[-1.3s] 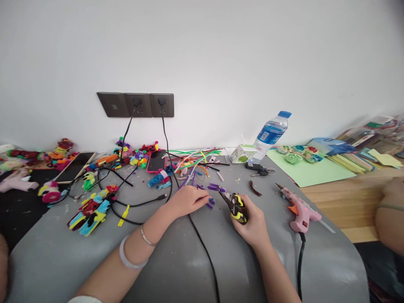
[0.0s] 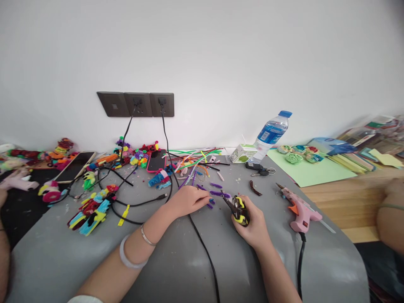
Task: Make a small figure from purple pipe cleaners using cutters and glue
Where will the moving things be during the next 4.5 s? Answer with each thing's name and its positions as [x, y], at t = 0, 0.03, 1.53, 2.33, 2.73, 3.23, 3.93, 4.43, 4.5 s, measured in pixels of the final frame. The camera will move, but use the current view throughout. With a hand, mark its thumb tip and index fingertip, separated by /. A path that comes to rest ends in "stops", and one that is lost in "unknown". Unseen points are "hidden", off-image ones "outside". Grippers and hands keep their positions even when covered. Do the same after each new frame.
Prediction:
left hand: [209, 198]/[202, 206] [209, 199]/[202, 206] [209, 199]/[204, 206] [209, 199]/[202, 206] [209, 199]/[202, 206] [209, 197]/[211, 194] stops

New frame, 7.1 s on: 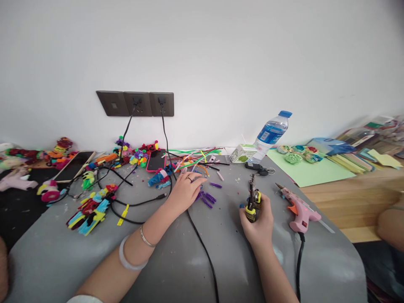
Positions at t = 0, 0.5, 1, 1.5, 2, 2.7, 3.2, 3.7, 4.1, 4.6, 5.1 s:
yellow and black cutters: [252, 202] [254, 201] [252, 199] [252, 195] [249, 189] stops
long purple pipe cleaner: hidden hidden [194, 181] [202, 171] [199, 171] [216, 159] [226, 161] [212, 164] stops
short purple pipe cleaner piece: hidden hidden hidden hidden hidden [201, 193] [200, 187] [196, 171] [196, 173] [196, 171] [195, 169]
left hand: [198, 185]/[207, 180] [188, 183]/[196, 180] [190, 184]/[196, 186] [196, 179]/[202, 179] [189, 166]/[185, 165] [196, 192]/[206, 193] [195, 187]/[200, 187] [192, 175]/[193, 172] [193, 176]/[194, 173] [192, 172]/[192, 171] [191, 172]/[191, 170]
right hand: [243, 207]/[249, 195] [243, 206]/[251, 194] [242, 206]/[248, 193] [243, 201]/[258, 196] [234, 184]/[231, 178] [213, 149]/[208, 155] [213, 155]/[213, 156] [203, 165]/[205, 167] [200, 167]/[204, 168] stops

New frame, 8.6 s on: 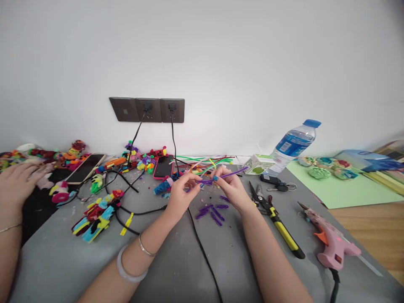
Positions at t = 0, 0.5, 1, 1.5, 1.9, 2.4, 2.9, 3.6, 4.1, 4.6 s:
long purple pipe cleaner: [225, 175] [224, 176] [224, 178] [224, 179] [225, 179] [224, 182] [226, 177] [221, 180] [218, 178] [216, 175]
short purple pipe cleaner piece: [206, 182] [205, 181] [205, 180] [207, 184] [208, 186] [211, 192] [209, 191] [208, 195] stops
left hand: [199, 185]/[200, 181] [202, 183]/[198, 181] [201, 180]/[195, 179] [203, 182]/[198, 181] [204, 183]/[198, 182] [207, 187]/[203, 185] [209, 188]/[208, 186] [206, 184]/[202, 184] [215, 197]/[208, 198] [208, 195]/[207, 199]
right hand: [213, 175]/[216, 181] [212, 177]/[213, 180] [211, 180]/[212, 181] [213, 183]/[212, 186] [212, 184]/[212, 187] [215, 192]/[213, 193] [213, 181]/[214, 182] [208, 184]/[209, 182] [212, 184]/[210, 184] [209, 182]/[210, 180]

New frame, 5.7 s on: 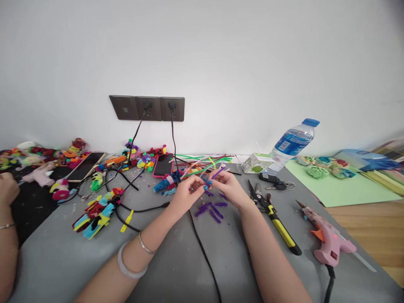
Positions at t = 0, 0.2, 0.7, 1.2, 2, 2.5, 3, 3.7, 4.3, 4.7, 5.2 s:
pink hot glue gun: [328, 237] [328, 237] [328, 237] [328, 237] [328, 237] [337, 242] [347, 252] [265, 211] [254, 210] [251, 209] [249, 209]
long purple pipe cleaner: [216, 173] [214, 174] [207, 173] [205, 173] [205, 173] [211, 177] [214, 180] stops
left hand: [207, 188]/[206, 187] [205, 185]/[203, 184] [205, 184]/[202, 182] [203, 182]/[200, 181] [201, 182]/[199, 181] [205, 187]/[202, 187] [208, 190]/[206, 189] [207, 189]/[206, 189] stops
right hand: [208, 181]/[209, 181] [209, 178]/[207, 178] [209, 176]/[208, 174] [207, 180]/[207, 182] [305, 212]/[303, 216] [312, 237]/[331, 256] [322, 240]/[318, 236] [249, 213]/[240, 212] [241, 216]/[238, 216] [239, 218]/[243, 226] [238, 219]/[247, 231]

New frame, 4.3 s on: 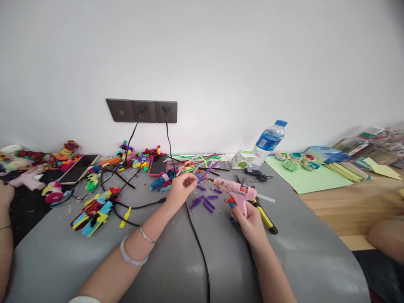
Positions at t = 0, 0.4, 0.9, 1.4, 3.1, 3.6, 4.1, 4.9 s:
pink hot glue gun: [237, 192] [236, 192] [235, 193] [234, 194] [306, 214] [301, 217] [299, 216] [294, 214]
long purple pipe cleaner: [206, 173] [207, 176] [207, 176] [206, 175] [206, 174] [207, 175] [207, 174] [212, 186]
left hand: [198, 182]/[197, 182] [198, 183]/[198, 183] [197, 182]/[198, 183] [196, 182]/[197, 183] [198, 182]/[198, 181] [198, 182]/[199, 180] [199, 180]/[199, 179] [205, 187]/[202, 187]
right hand: [230, 204]/[228, 206] [229, 207]/[232, 214] [228, 208]/[235, 217] [228, 208]/[234, 217] [296, 217]/[303, 237] [293, 212]/[308, 233] unknown

